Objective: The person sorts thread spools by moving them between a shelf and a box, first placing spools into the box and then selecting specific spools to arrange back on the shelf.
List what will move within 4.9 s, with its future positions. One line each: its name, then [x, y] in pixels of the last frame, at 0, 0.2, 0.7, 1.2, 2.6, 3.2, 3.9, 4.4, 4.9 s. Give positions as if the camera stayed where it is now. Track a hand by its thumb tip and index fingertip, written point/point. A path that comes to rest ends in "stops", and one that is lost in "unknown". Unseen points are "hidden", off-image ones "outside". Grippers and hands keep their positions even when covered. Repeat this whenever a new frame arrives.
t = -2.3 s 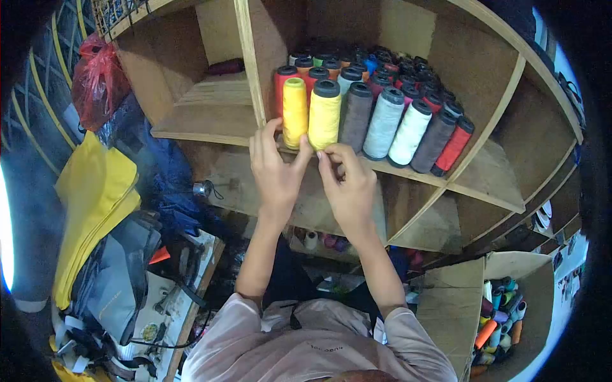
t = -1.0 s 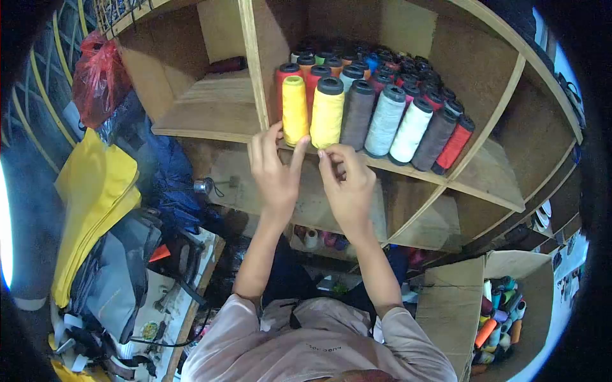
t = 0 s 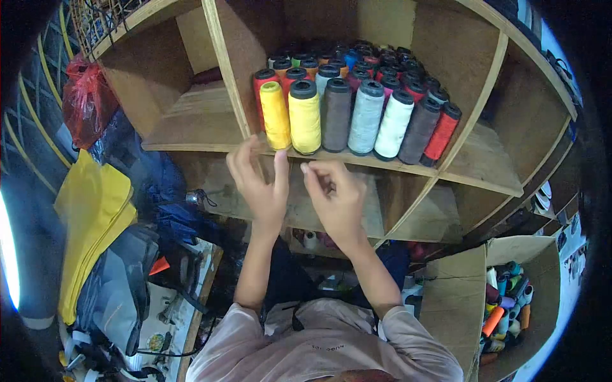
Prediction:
dark blue thread spool: hidden hidden hidden hidden [478, 105] [478, 105] [460, 100] [489, 95] [477, 93]
left hand: [283, 153]/[256, 137] [304, 199]/[286, 179] [263, 151]/[245, 134] [416, 353]/[461, 316] [436, 226]/[445, 226] [504, 153]/[501, 148] [469, 98]/[466, 95] [488, 98]/[483, 82] [476, 94]/[471, 79]
right hand: [306, 172]/[311, 167] [323, 217]/[332, 214] [317, 261]/[321, 259] [321, 257]/[320, 253] [528, 210]/[514, 205] [517, 103]/[516, 102] [496, 137]/[497, 134] [494, 136]/[495, 134] [496, 135]/[501, 123]

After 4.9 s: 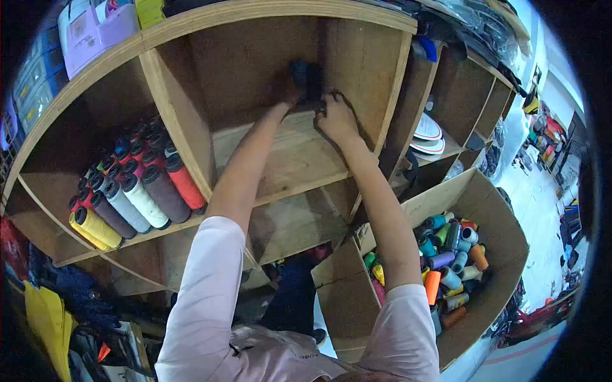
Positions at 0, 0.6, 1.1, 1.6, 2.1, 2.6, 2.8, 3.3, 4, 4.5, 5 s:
maroon thread spool: [409, 263] [409, 263] [409, 263] [409, 263] [413, 263] [417, 263] [401, 275] [403, 278] [418, 254] [412, 268] [424, 247]
bright orange thread spool: [431, 286] [431, 286] [431, 286] [431, 286] [431, 286] [431, 288] [431, 288] [438, 298] [437, 305] stops
cream thread spool: [409, 247] [409, 247] [409, 247] [409, 247] [409, 247] [409, 247] [416, 251] [422, 252] stops
left hand: [301, 78]/[291, 66] [306, 87]/[292, 74] [323, 106]/[306, 88] [444, 205]/[450, 199] [426, 267]/[428, 266] [411, 265]/[424, 256] [411, 257]/[421, 247] [392, 278]/[406, 269] [415, 263]/[418, 248] [408, 278]/[416, 266] [424, 256]/[427, 241]
right hand: [322, 114]/[327, 96] [319, 115]/[322, 105] [318, 114]/[321, 108] [429, 236]/[431, 222] [454, 267]/[457, 258] [438, 284]/[439, 270] [440, 284]/[436, 273] [450, 281]/[450, 281] [460, 277]/[461, 278] [453, 296]/[453, 291] [485, 272]/[496, 257]

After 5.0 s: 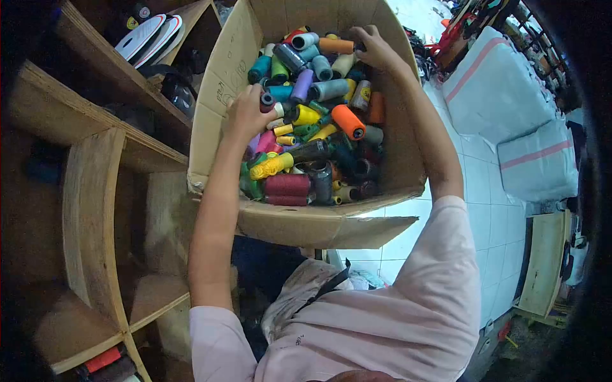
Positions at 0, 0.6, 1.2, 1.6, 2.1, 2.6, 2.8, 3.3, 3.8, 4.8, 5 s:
maroon thread spool: [265, 103] [271, 100] [236, 76] [249, 102] [254, 104] [274, 98] [268, 98] [259, 92] [263, 87] [164, 217] [139, 267]
pale teal thread spool: [322, 67] [322, 67] [322, 67] [322, 67] [322, 67] [322, 67] [317, 63] [314, 55] [295, 86] [264, 63] [228, 31]
left hand: [275, 108]/[261, 95] [273, 80]/[260, 81] [255, 72]/[231, 58] [232, 72]/[232, 79] [242, 70]/[243, 75] [285, 98]/[273, 88] [279, 97]/[265, 89] [272, 93]/[257, 85] [277, 96]/[266, 83] [279, 73]/[249, 61] [141, 97]/[120, 88]
right hand: [356, 50]/[351, 30] [290, 134]/[283, 120] [355, 75]/[339, 73] [332, 86]/[320, 74] [330, 96]/[320, 92] [324, 84]/[335, 80] [307, 76]/[325, 73] [311, 40]/[327, 39] [291, 71]/[299, 65] [274, 84]/[265, 54] [245, 51]/[243, 13]

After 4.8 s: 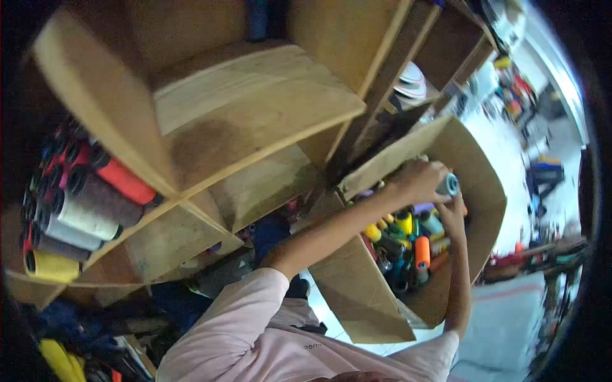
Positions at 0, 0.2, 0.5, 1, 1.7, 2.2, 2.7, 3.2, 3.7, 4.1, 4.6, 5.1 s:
maroon thread spool: [379, 203] [355, 210] [286, 228] [211, 246] [211, 252] [208, 268] [218, 277] [232, 23] [227, 23] [218, 28] stops
pale teal thread spool: [447, 185] [465, 163] [347, 50] [249, 29] [239, 22] stops
left hand: [448, 199]/[442, 175] [471, 179]/[458, 149] [324, 204]/[323, 181] [232, 220]/[238, 210] [231, 228]/[234, 220] [208, 224]/[226, 218] [177, 250]/[204, 223] [234, 241]/[232, 201] [259, 159]/[256, 126] [263, 169]/[254, 131] [266, 171]/[255, 135] [271, 176]/[255, 139]
right hand: [434, 197]/[445, 177] [454, 175]/[470, 156] [337, 61]/[351, 37] [241, 31]/[258, 27] [242, 41]/[254, 39] [255, 35]/[263, 29] [264, 283]/[246, 240] [221, 39]/[245, 17] [214, 40]/[235, 32] [209, 40]/[221, 32] [225, 47]/[229, 43] [222, 62]/[232, 52]

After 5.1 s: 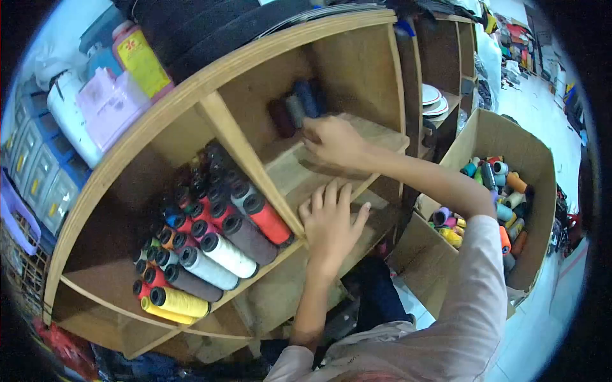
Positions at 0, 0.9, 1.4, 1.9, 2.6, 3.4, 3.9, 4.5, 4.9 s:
wrapped gray spool with yellow logo: hidden [473, 245] [477, 230] [481, 193] [493, 223] [505, 185] [500, 186] [474, 190] [476, 200]
wrapped black thread spool: hidden [473, 263] [473, 263] [473, 263] [473, 263] [473, 263] [473, 263] [473, 263] [480, 234]
left hand: [365, 206]/[347, 186] [468, 200]/[467, 197] [459, 221]/[458, 218] [473, 200]/[459, 202] [461, 220]/[457, 221] [463, 232]/[472, 212] [478, 217]/[472, 207] [473, 205]/[472, 181] [472, 215]/[472, 190]
right hand: [308, 142]/[310, 134] [475, 229]/[479, 225] [479, 242]/[483, 228] [479, 202]/[481, 192] [496, 227]/[494, 212] [512, 179]/[514, 161] [512, 181]/[512, 163] [476, 254]/[484, 250] [478, 245]/[478, 228]

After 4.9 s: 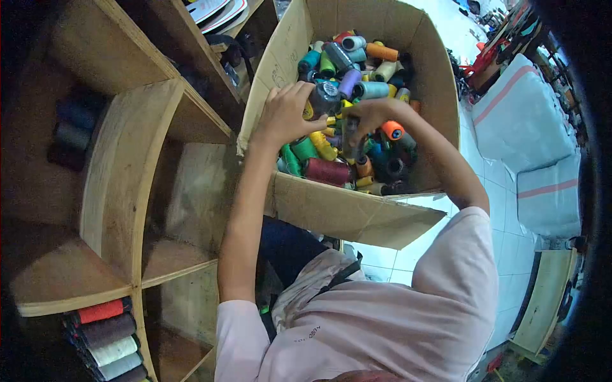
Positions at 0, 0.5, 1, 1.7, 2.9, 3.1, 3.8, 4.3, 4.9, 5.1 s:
wrapped gray spool with yellow logo: [322, 99] [330, 108] [305, 66] [153, 217] [133, 300] [136, 295] [133, 306] [138, 291] [135, 295] [127, 313]
wrapped black thread spool: [351, 135] [330, 73] [272, 81] [150, 280] [153, 346] [156, 342] [149, 350] [153, 334] [151, 338] [149, 355]
cream thread spool: hidden hidden hidden [299, 106] [74, 183] [68, 186] [63, 180] [57, 185] stops
left hand: [326, 120]/[312, 88] [331, 128]/[322, 95] [242, 75]/[284, 66] [153, 304]/[148, 250] [165, 364]/[140, 307] [168, 359]/[148, 299] [170, 369]/[145, 318] [169, 356]/[149, 309] [171, 357]/[149, 314] [170, 374]/[141, 327]
right hand: [356, 146]/[347, 123] [342, 67]/[343, 62] [317, 76]/[314, 65] [308, 116]/[299, 95] [81, 191]/[71, 163] [68, 197]/[54, 161] [63, 191]/[53, 158] [78, 195]/[77, 165] [79, 188]/[74, 176] [68, 181]/[74, 167]

